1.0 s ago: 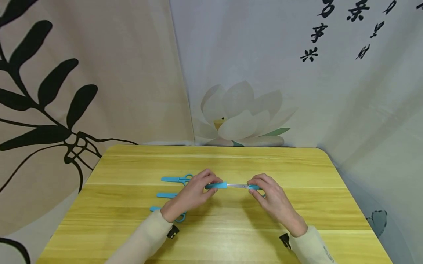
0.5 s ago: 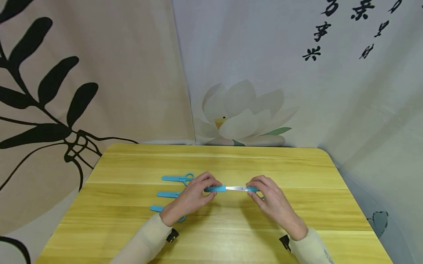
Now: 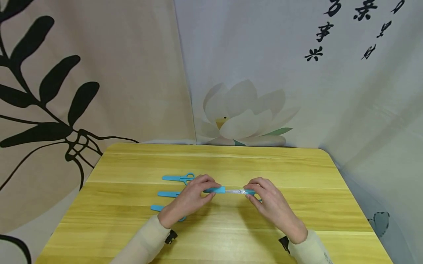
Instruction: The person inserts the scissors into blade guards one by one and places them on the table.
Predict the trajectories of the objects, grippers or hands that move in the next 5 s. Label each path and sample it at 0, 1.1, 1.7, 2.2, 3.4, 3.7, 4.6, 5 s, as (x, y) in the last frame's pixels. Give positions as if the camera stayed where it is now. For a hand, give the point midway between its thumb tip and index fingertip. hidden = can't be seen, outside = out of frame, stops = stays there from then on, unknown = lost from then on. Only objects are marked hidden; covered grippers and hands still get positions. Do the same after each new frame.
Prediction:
blue-handled scissors: (243, 191) (237, 193) (233, 193) stops
right hand: (242, 194) (236, 195) (233, 196) (230, 195) (228, 196) stops

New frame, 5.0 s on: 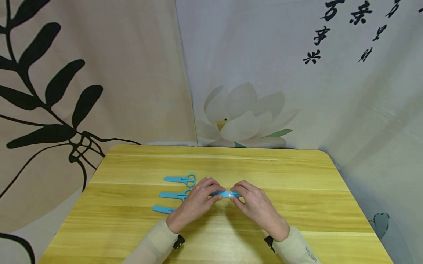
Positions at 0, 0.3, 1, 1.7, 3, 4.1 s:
blue-handled scissors: (231, 194) (231, 194) (230, 194) (226, 196) (195, 175) (188, 167)
blue blade guard: (219, 194) (219, 194) (218, 193) (215, 195) (184, 173) (177, 166)
left hand: (220, 196) (220, 196) (221, 196) (218, 198) (186, 174) (180, 165)

